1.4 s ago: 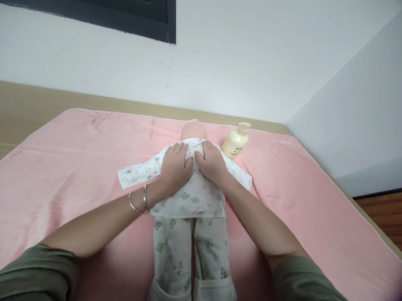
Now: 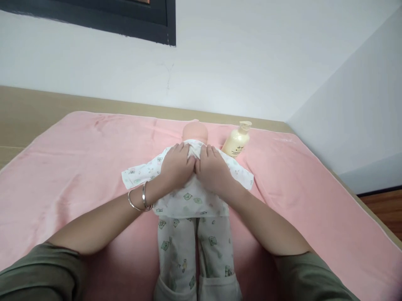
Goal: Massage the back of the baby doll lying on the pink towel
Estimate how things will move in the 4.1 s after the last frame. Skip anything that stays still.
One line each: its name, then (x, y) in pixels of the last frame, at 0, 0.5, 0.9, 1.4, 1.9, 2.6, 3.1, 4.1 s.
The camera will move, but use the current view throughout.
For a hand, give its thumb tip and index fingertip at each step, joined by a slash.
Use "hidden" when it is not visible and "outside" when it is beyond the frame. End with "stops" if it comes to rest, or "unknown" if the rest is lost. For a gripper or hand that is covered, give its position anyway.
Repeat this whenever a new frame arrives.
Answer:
left hand: (191, 154)/(192, 154) (193, 158)/(194, 154) (189, 152)/(191, 145) (189, 153)/(191, 148) (189, 153)/(190, 146) (195, 166)/(196, 149) (190, 160)/(195, 148) (187, 161)/(191, 149)
right hand: (197, 158)/(202, 146) (199, 151)/(200, 147) (196, 156)/(193, 147) (197, 156)/(193, 146) (196, 156)/(195, 148) (204, 148)/(203, 150) (199, 160)/(199, 150) (196, 160)/(200, 146)

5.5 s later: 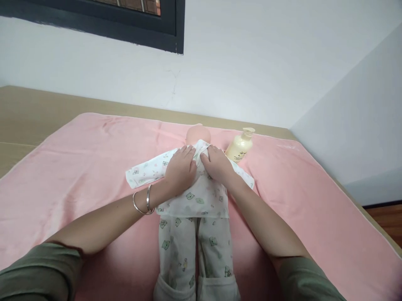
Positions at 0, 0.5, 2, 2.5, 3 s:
baby doll in white patterned pajamas: (195, 198) (195, 199) (194, 199) (203, 202) (203, 202)
left hand: (193, 159)/(195, 151) (190, 156)/(194, 149) (186, 151)/(191, 149) (229, 119)/(233, 118) (234, 113)/(244, 118)
right hand: (203, 153)/(204, 153) (202, 152)/(202, 153) (189, 170)/(186, 154) (260, 133)/(262, 101) (240, 132)/(235, 127)

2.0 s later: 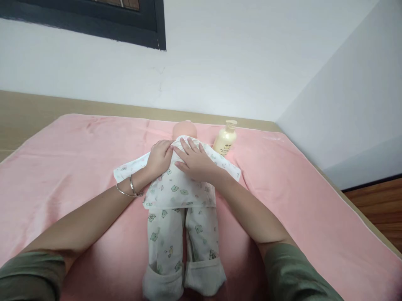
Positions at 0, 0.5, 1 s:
left hand: (172, 146)/(178, 144) (211, 111)/(215, 110) (216, 106)/(227, 110)
right hand: (176, 163)/(173, 149) (238, 122)/(238, 91) (222, 124)/(219, 120)

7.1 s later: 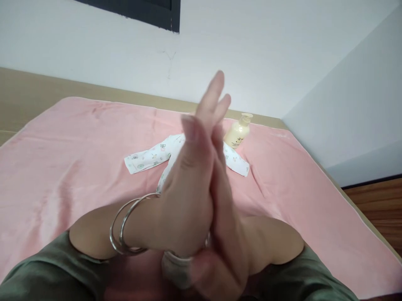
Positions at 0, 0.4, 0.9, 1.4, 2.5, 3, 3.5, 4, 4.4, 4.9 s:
baby doll in white patterned pajamas: (171, 174) (171, 174) (171, 174) (193, 181) (195, 180) stops

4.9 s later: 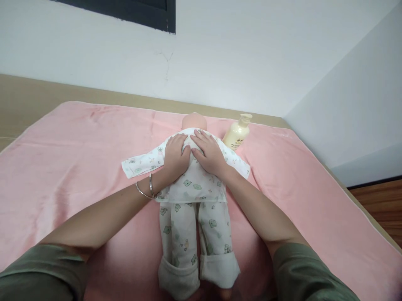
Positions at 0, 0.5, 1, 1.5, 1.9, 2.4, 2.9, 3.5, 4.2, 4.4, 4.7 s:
left hand: (186, 145)/(190, 136) (188, 147)/(194, 140) (194, 147)/(194, 147) (190, 142)/(190, 149) (193, 145)/(189, 137) (194, 151)/(194, 145) (195, 152)/(193, 141) (196, 151)/(194, 147) (189, 144)/(190, 146) stops
right hand: (192, 148)/(189, 136) (200, 140)/(200, 140) (200, 142)/(200, 143) (200, 145)/(200, 151) (200, 140)/(199, 142) (200, 144)/(200, 141) (200, 139)/(202, 138) (200, 141)/(200, 141) (200, 145)/(195, 132) (198, 147)/(192, 138) (198, 147)/(193, 137)

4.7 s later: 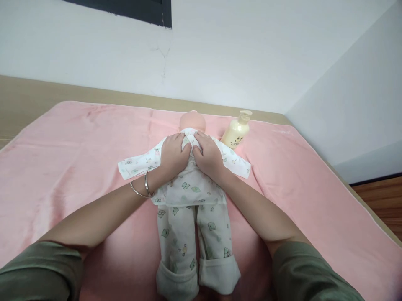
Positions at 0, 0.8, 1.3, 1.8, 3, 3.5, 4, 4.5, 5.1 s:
right hand: (195, 145)/(190, 136) (196, 145)/(190, 135) (196, 141)/(200, 132) (196, 146)/(199, 145) (196, 141)/(196, 138) (197, 141)/(198, 141) (195, 141)/(197, 139) (196, 142)/(197, 136) (194, 153)/(188, 142)

